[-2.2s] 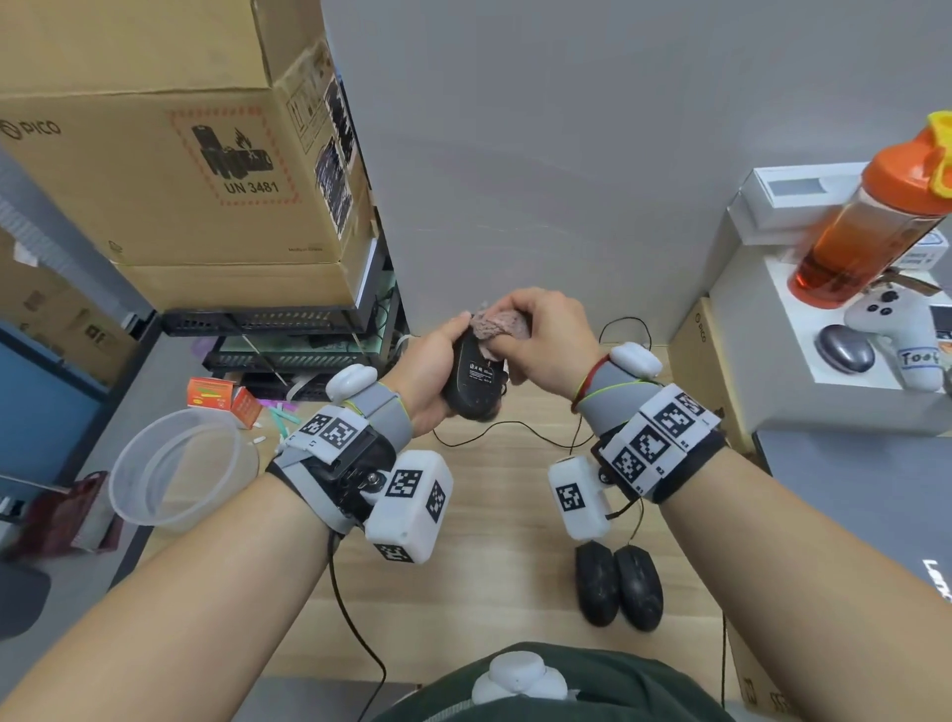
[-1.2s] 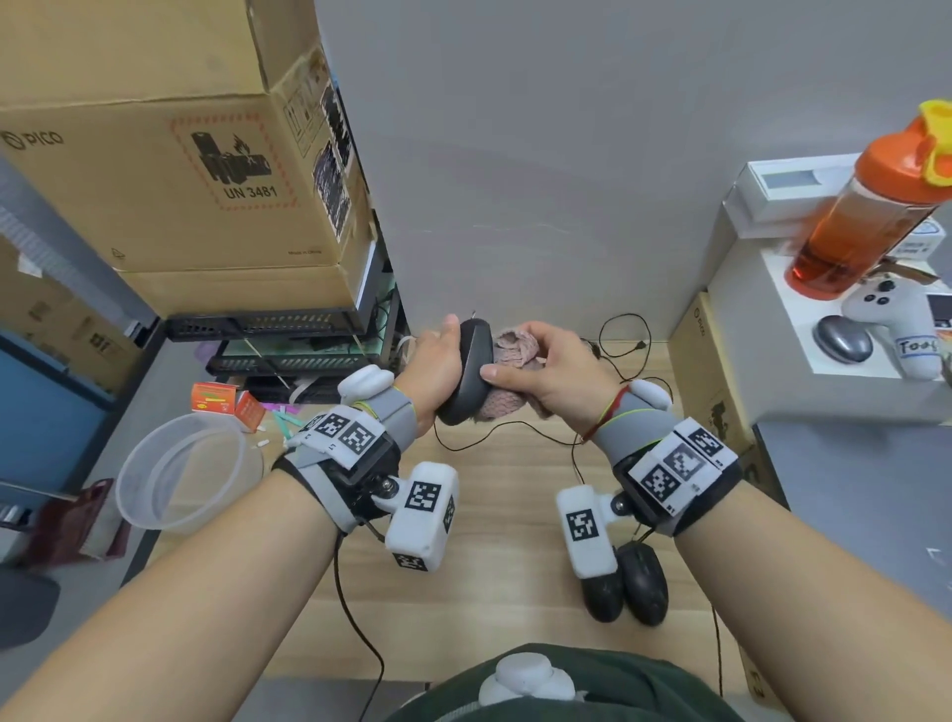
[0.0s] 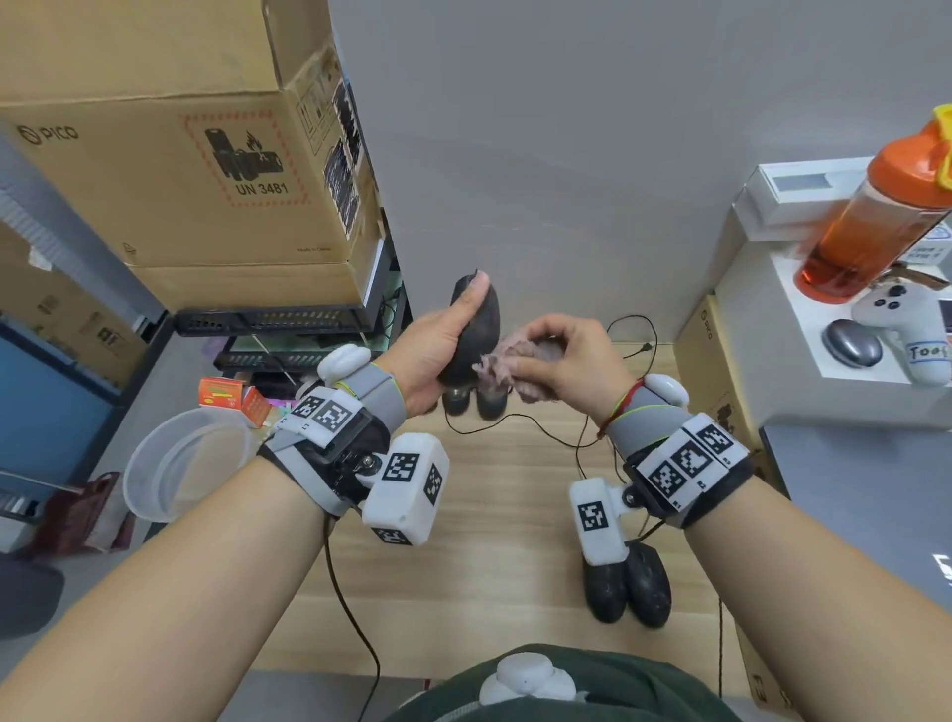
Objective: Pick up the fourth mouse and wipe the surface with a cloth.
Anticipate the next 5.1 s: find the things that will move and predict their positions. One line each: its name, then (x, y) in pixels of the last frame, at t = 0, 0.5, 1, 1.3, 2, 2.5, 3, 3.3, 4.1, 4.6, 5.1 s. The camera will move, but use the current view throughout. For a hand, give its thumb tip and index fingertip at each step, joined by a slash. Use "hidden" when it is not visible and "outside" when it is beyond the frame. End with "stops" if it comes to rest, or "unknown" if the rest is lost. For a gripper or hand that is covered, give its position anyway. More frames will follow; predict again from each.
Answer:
black wired mouse: (474, 330) (481, 371) (483, 356) (458, 345) (464, 316) (472, 341) (475, 370) (460, 375) (448, 408) (444, 405) (448, 413)
small pinkish-brown cloth: (513, 366) (514, 325) (539, 335) (494, 366) (520, 354) (531, 335) (542, 334) (549, 320) (529, 366) (529, 372) (539, 379)
left hand: (485, 280)/(501, 327) (460, 286)/(513, 358) (465, 284)/(510, 353) (452, 277)/(490, 327) (437, 263)/(478, 289) (460, 278)/(484, 316) (500, 319)/(498, 346) (472, 328)/(485, 347) (504, 348)/(507, 372) (498, 346)/(477, 370) (519, 346)/(497, 360)
right hand: (498, 363)/(513, 348) (511, 313)/(530, 308) (513, 333)/(526, 328) (463, 342)/(460, 338) (483, 364)/(497, 350) (502, 325)/(527, 310) (522, 322)/(540, 314) (564, 312)/(549, 287) (510, 364)/(511, 350) (527, 368)/(532, 367) (531, 360)/(545, 369)

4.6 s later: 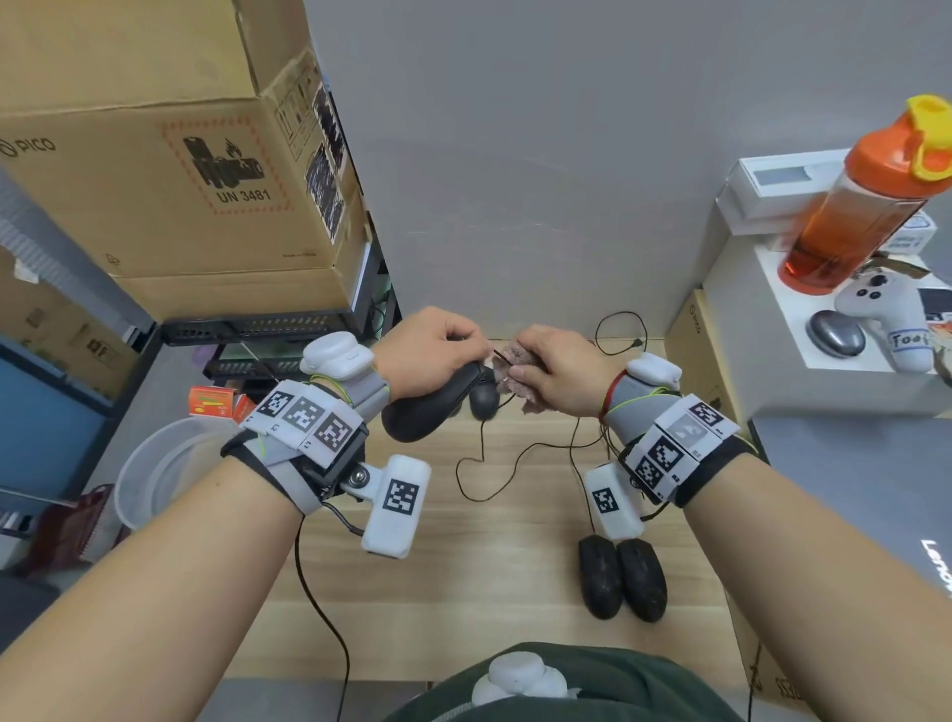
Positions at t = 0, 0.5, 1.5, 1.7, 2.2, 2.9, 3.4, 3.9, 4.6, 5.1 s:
black wired mouse: (431, 408) (436, 415) (453, 409) (451, 405) (420, 344) (455, 412) (444, 400) (414, 384) (454, 421) (418, 384)
small pinkish-brown cloth: (516, 372) (527, 379) (511, 413) (509, 395) (573, 442) (515, 393) (520, 391) (576, 390) (508, 378) (530, 398)
left hand: (485, 347)/(463, 372) (505, 346)/(484, 361) (511, 354)/(494, 366) (491, 333)/(483, 354) (435, 265)/(430, 289) (532, 350)/(482, 358) (466, 301)/(452, 347) (433, 285)/(452, 323) (496, 331)/(481, 371) (428, 288)/(452, 329)
right hand: (514, 368)/(519, 367) (518, 360)/(532, 369) (490, 388)/(501, 396) (481, 389)/(507, 391) (560, 427)/(574, 448) (509, 376)/(521, 403) (503, 376)/(525, 400) (564, 366)/(586, 391) (503, 365)/(517, 382) (518, 386)/(534, 406)

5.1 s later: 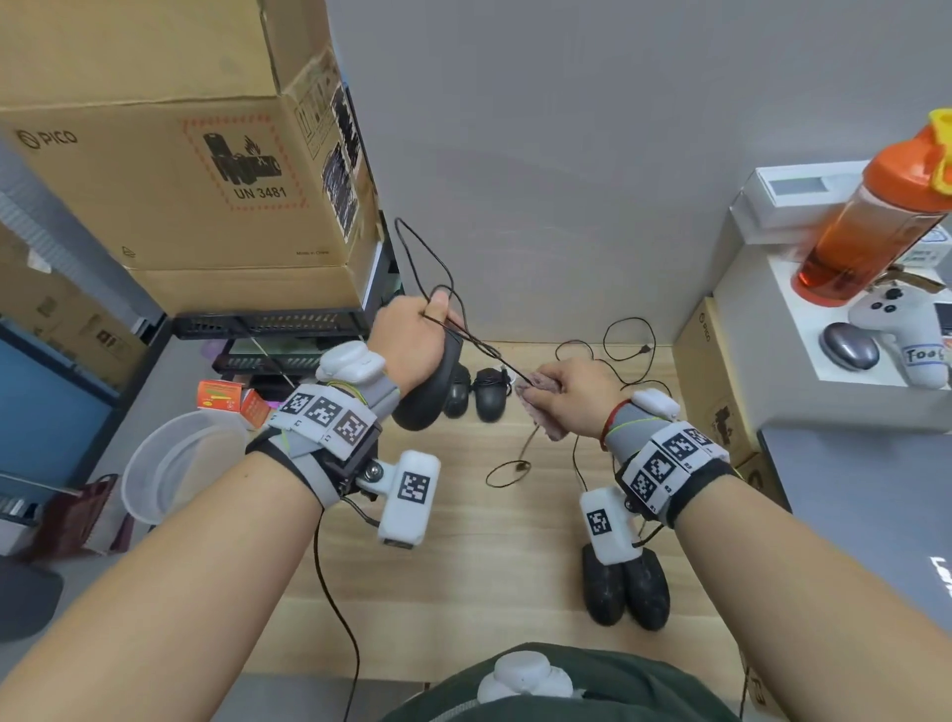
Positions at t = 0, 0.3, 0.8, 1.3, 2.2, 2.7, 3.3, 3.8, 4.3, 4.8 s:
black wired mouse: (428, 384) (393, 349) (453, 417) (432, 402) (359, 380) (412, 390) (448, 386) (461, 381) (424, 403) (451, 437)
small pinkish-brown cloth: (540, 402) (581, 442) (518, 378) (537, 398) (611, 418) (574, 460) (551, 458) (546, 452) (544, 428) (539, 409)
left hand: (441, 289)/(464, 330) (376, 255)/(410, 294) (505, 332)/(489, 376) (457, 309)/(465, 349) (351, 303)/(357, 334) (427, 308)/(438, 341) (474, 305)/(483, 335) (489, 294)/(496, 326) (452, 330)/(467, 355) (500, 384)/(485, 408)
right hand: (528, 389)/(544, 410) (563, 427)/(575, 443) (498, 367)/(519, 380) (519, 387)/(535, 397) (614, 418)/(606, 404) (534, 410)/(550, 406) (502, 419)/(510, 406) (510, 425)/(513, 432) (526, 402)/(528, 412) (517, 369)/(530, 384)

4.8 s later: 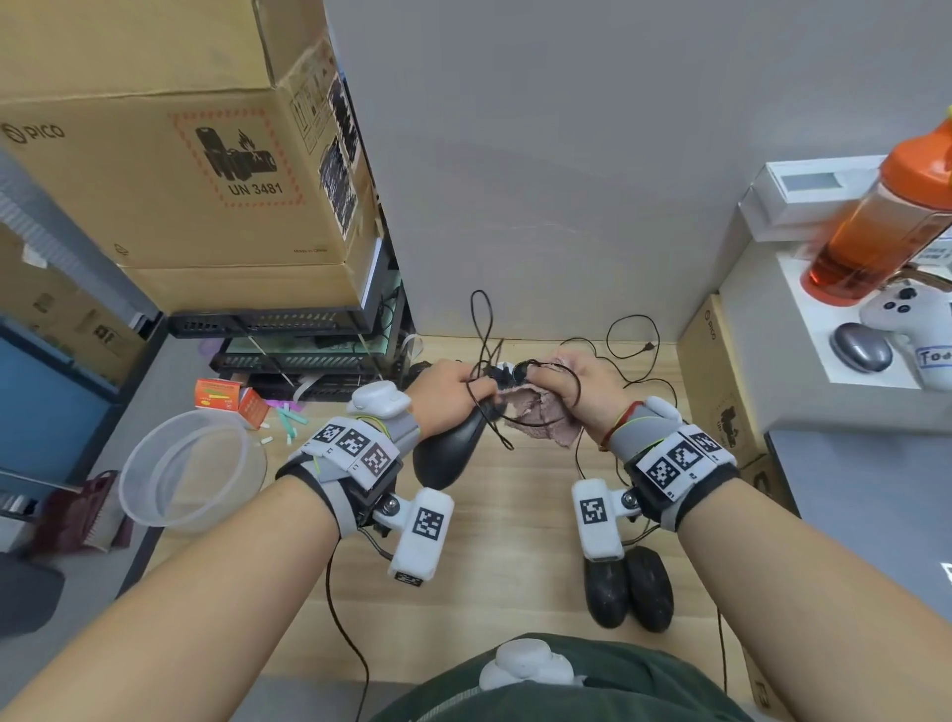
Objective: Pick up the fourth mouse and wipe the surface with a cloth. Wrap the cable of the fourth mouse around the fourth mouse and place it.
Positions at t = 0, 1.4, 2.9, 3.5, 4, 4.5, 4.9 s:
black wired mouse: (452, 441) (449, 425) (468, 451) (457, 445) (454, 434) (431, 440) (423, 439)
small pinkish-brown cloth: (543, 412) (570, 396) (542, 369) (559, 370) (582, 377) (635, 362) (616, 375)
left hand: (502, 387)/(487, 411) (486, 365)/(471, 374) (533, 407)/(514, 412) (518, 383)/(508, 400) (495, 350)/(483, 379) (465, 370)/(450, 393) (455, 373)/(439, 393)
right hand: (520, 371)/(533, 387) (558, 353)/(550, 365) (532, 350)/(524, 339) (550, 337)/(542, 335) (582, 341)/(571, 341) (640, 352)/(635, 347) (618, 345)/(624, 341)

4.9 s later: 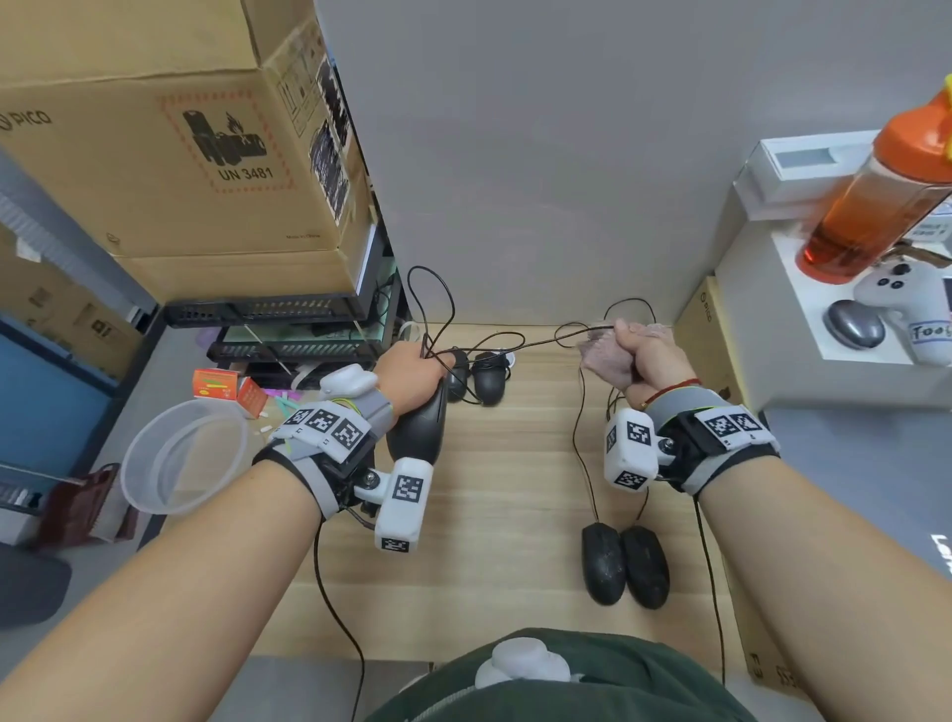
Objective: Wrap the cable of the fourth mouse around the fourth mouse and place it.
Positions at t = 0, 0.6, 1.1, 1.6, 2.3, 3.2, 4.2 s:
black wired mouse: (419, 423) (397, 463) (409, 474) (409, 395) (438, 311) (446, 295) (446, 329)
small pinkish-brown cloth: (610, 356) (534, 496) (528, 533) stops
left hand: (450, 357)/(434, 377) (431, 395)/(411, 415) (457, 417)/(446, 425) (470, 272)/(472, 346) (434, 193)/(434, 257) (458, 285)/(475, 295) (470, 331)/(459, 326)
right hand: (613, 327)/(618, 324) (533, 468)/(534, 474) (521, 408)/(527, 393) (472, 327)/(460, 285) (427, 342)/(425, 317) (467, 311)/(454, 368) (506, 295)/(515, 313)

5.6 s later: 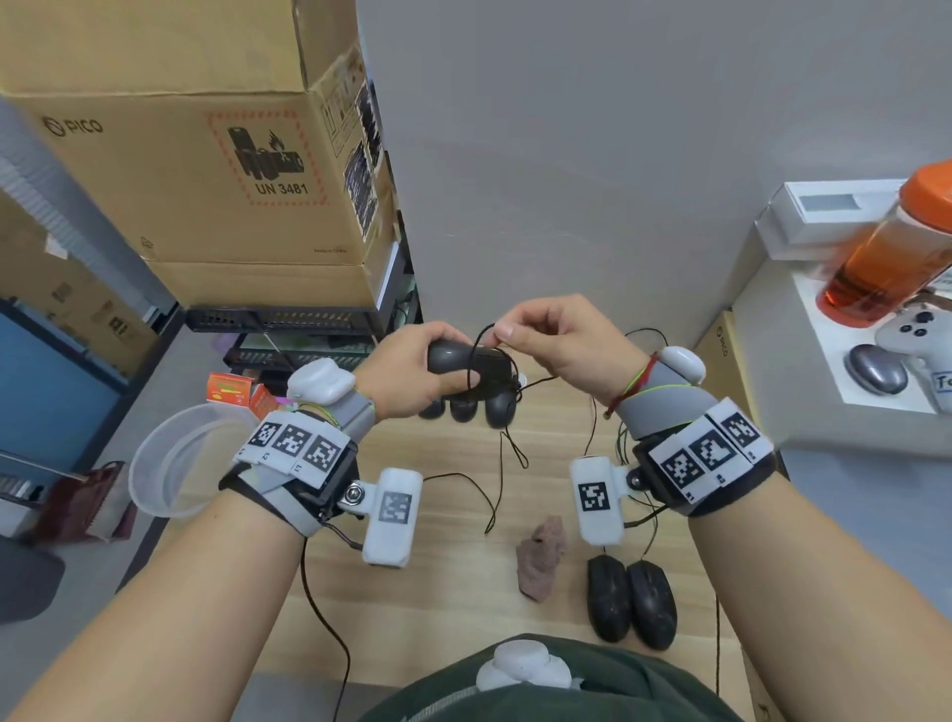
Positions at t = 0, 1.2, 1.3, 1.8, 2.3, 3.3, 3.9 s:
black wired mouse: (469, 366) (450, 317) (452, 319) (460, 332) (469, 328) (483, 321) (490, 328)
left hand: (476, 377)/(468, 353) (460, 320)/(449, 297) (466, 319)/(452, 297) (486, 342)/(464, 304) (489, 350)/(469, 301) (490, 323)/(482, 290) (497, 319)/(493, 294)
right hand: (507, 327)/(500, 343) (521, 320)/(511, 332) (521, 316)/(512, 329) (520, 310)/(526, 323) (516, 342)/(506, 330) (506, 338)/(498, 317) (500, 358)/(497, 370)

